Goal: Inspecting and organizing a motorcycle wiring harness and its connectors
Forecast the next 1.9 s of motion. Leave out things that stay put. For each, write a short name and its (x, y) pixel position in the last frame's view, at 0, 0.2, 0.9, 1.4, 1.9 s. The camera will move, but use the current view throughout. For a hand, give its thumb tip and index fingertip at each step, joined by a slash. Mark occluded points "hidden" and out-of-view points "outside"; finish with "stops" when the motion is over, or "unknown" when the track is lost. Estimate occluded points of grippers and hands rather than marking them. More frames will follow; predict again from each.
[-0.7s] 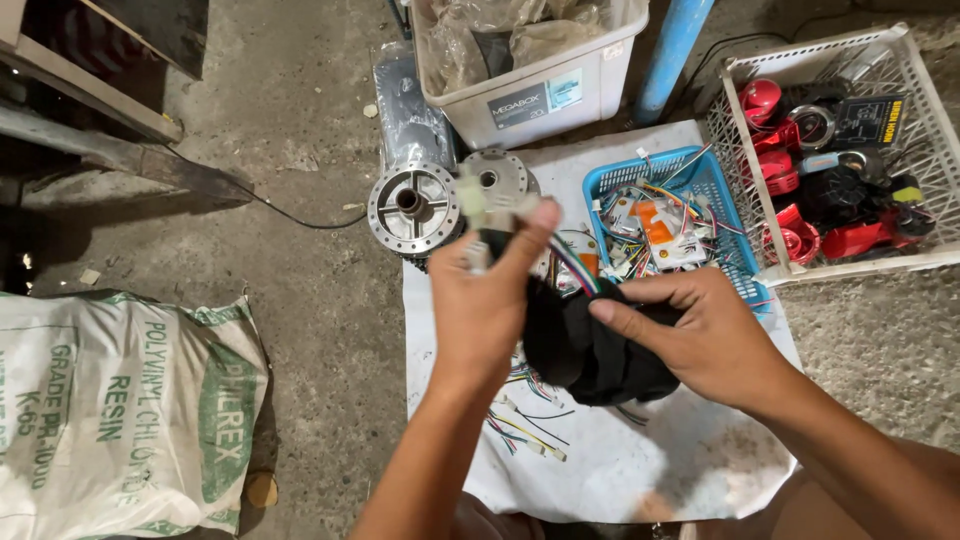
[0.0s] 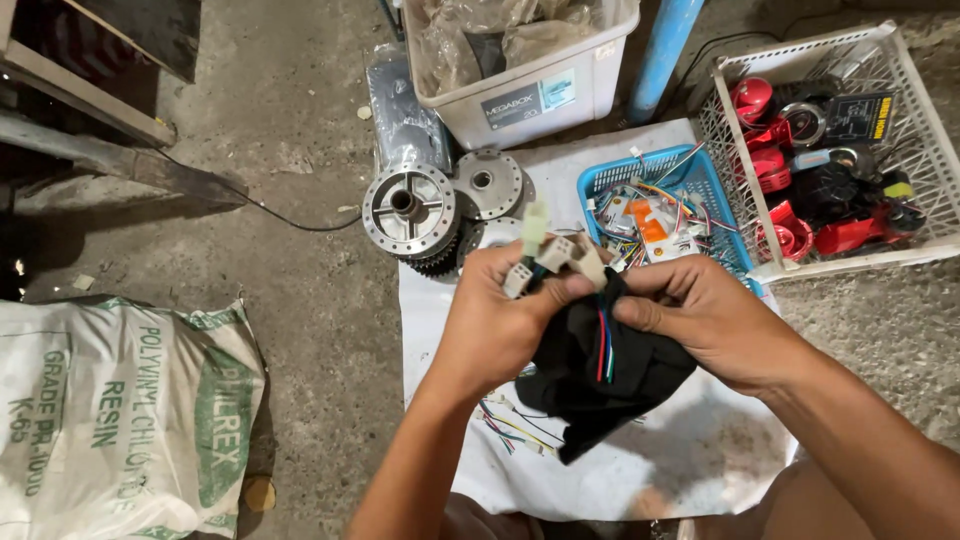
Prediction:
wiring harness with white connectors: (555, 264) (559, 266) (547, 258) (525, 253) (498, 235)
black cloth: (603, 368) (608, 363) (605, 347) (596, 341) (635, 242)
left hand: (582, 287)/(589, 270) (588, 291)/(595, 282) (597, 267)/(592, 270) (574, 262)/(568, 236) (535, 238)/(550, 234)
right hand: (617, 318)/(594, 311) (610, 315)/(611, 335) (624, 306)/(599, 298) (619, 329)/(615, 329) (703, 212)/(691, 218)

